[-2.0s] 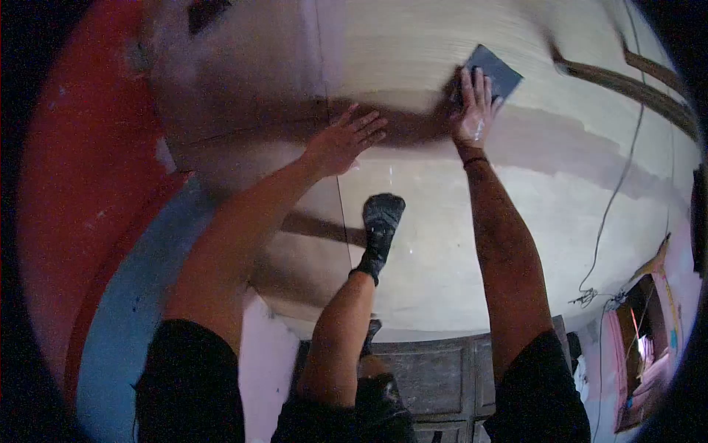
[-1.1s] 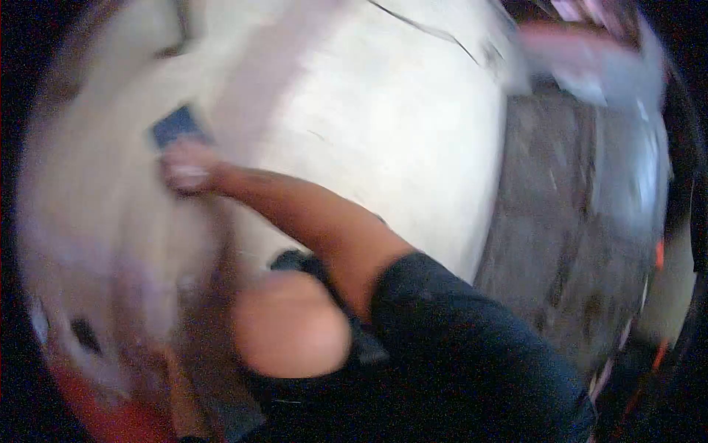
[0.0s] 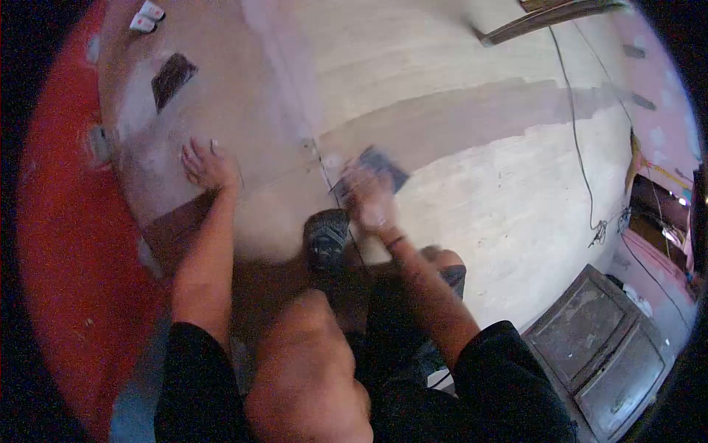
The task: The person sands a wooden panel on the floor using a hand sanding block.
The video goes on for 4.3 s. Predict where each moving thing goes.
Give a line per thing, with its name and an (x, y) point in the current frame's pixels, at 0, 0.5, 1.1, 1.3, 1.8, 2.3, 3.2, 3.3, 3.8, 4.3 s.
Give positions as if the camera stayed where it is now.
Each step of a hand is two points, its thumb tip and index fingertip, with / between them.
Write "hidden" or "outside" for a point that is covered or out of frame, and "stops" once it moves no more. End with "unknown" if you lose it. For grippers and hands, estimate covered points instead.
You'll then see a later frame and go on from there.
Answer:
grey square sandpaper sheet: (375, 176) (435, 178) (407, 149) (356, 170) (427, 161) (443, 180) (392, 169) (434, 171) (383, 177) (444, 158)
right hand: (351, 195)/(355, 168) (375, 178)/(389, 153) (378, 167)/(381, 149) (333, 201)/(332, 180) (370, 167)/(387, 143) (415, 166)/(444, 164) (365, 189)/(371, 159) (405, 164)/(426, 152) (376, 187)/(372, 165) (404, 173)/(424, 148)

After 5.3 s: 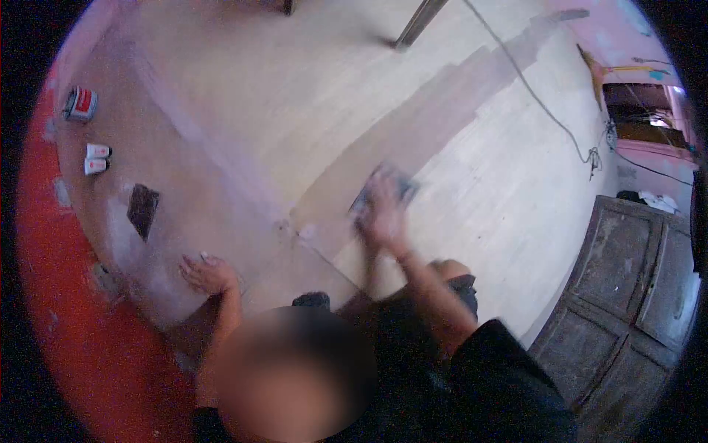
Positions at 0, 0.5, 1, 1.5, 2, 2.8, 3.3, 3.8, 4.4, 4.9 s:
grey square sandpaper sheet: (385, 194) (384, 190) (357, 223) (401, 193) (384, 194) (400, 189) (381, 212) (359, 237) (357, 248) (385, 224)
right hand: (363, 211)/(372, 180) (362, 202)/(371, 176) (344, 250)/(342, 217) (375, 198)/(400, 176) (360, 219)/(372, 182) (383, 202)/(392, 178) (361, 228)/(372, 202) (352, 242)/(355, 214) (343, 259)/(349, 229) (357, 237)/(375, 205)

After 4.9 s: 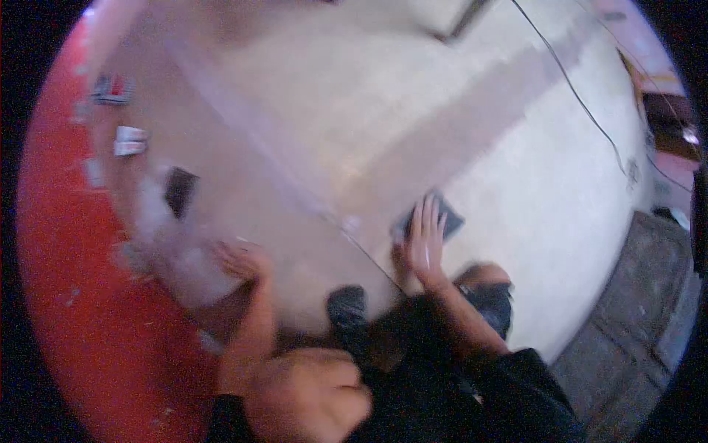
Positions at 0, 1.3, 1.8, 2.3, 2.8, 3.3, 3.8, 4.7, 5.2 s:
grey square sandpaper sheet: (429, 221) (446, 218) (411, 224) (421, 201) (475, 180) (426, 197) (389, 238) (389, 228) (396, 220)
right hand: (399, 233)/(420, 201) (417, 217)/(443, 197) (381, 251)/(384, 218) (406, 220)/(406, 192) (454, 180)/(468, 161) (404, 225)/(400, 196) (386, 254)/(376, 232) (360, 247)/(377, 210) (390, 233)/(383, 204)

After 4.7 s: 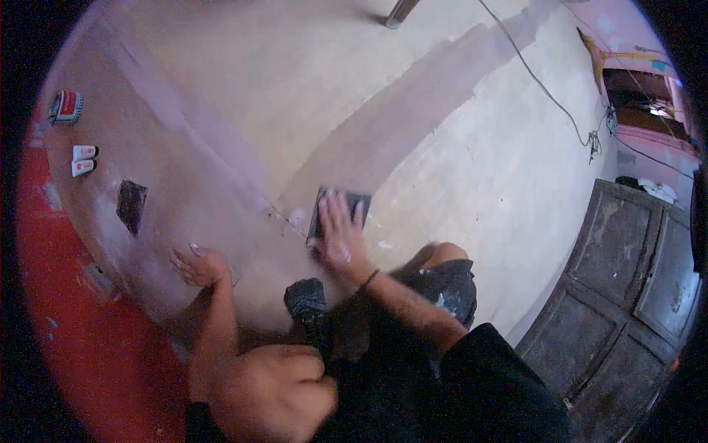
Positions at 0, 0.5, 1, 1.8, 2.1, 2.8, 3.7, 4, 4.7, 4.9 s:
grey square sandpaper sheet: (338, 217) (345, 209) (423, 159) (338, 229) (344, 226) (406, 178) (350, 210) (360, 248) (328, 241) (329, 242)
left hand: (192, 243)/(172, 246) (193, 240)/(176, 243) (192, 247)/(174, 252) (193, 242)/(172, 246) (194, 239)/(173, 242) (195, 242)/(175, 246) (251, 235)/(210, 220) (350, 241)/(347, 202) (329, 273)/(337, 249) (338, 268)/(344, 246)
right hand: (311, 239)/(324, 201) (341, 222)/(330, 194) (385, 174)/(395, 150) (322, 258)/(311, 238) (329, 255)/(322, 229) (372, 184)/(375, 163) (382, 210)/(385, 214) (363, 217)/(366, 200) (346, 234)/(353, 230) (351, 230)/(353, 231)

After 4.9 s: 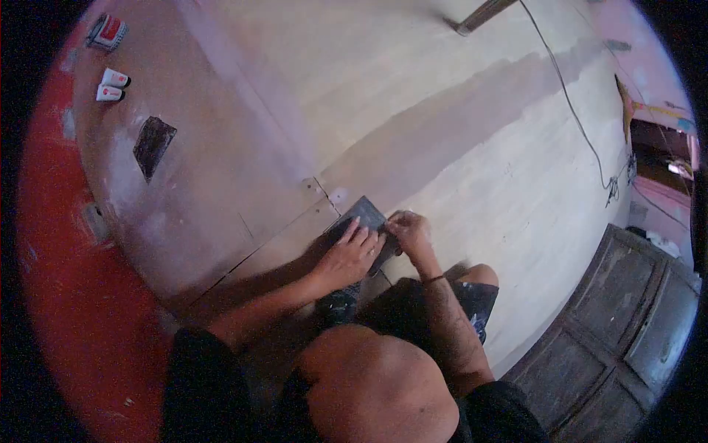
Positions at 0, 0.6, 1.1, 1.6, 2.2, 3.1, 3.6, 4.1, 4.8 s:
grey square sandpaper sheet: (363, 230) (374, 225) (402, 205) (369, 244) (360, 250) (444, 163) (472, 144) (443, 164) (461, 139)
left hand: (369, 259)/(380, 237) (364, 238)/(387, 205) (388, 228)/(411, 192) (355, 262)/(372, 232) (347, 264)/(366, 233) (421, 182)/(441, 154) (454, 161)/(475, 134) (430, 181)/(452, 147) (450, 158)/(468, 123)
right hand: (387, 223)/(388, 224) (406, 196)/(398, 197) (494, 181)/(495, 179) (490, 183)/(494, 181) (491, 184)/(495, 181) (487, 186)/(494, 179) stops

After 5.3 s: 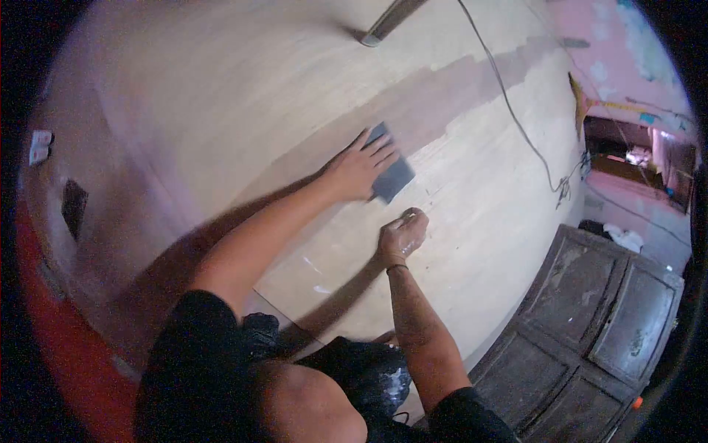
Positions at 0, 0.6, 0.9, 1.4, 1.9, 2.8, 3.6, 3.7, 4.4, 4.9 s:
grey square sandpaper sheet: (384, 164) (279, 248) (347, 150) (341, 210) (275, 245) (278, 240) (262, 227) (289, 280) (279, 223) (290, 262)
left hand: (371, 189)/(396, 155) (275, 274)/(285, 232) (336, 203)/(360, 160) (324, 240)/(347, 199) (270, 278)/(279, 231) (264, 277)/(289, 240) (271, 260)/(265, 220) (279, 308)/(296, 271) (274, 249)/(291, 212) (276, 282)/(298, 255)
right hand: (405, 220)/(412, 212) (357, 276)/(371, 261) stops

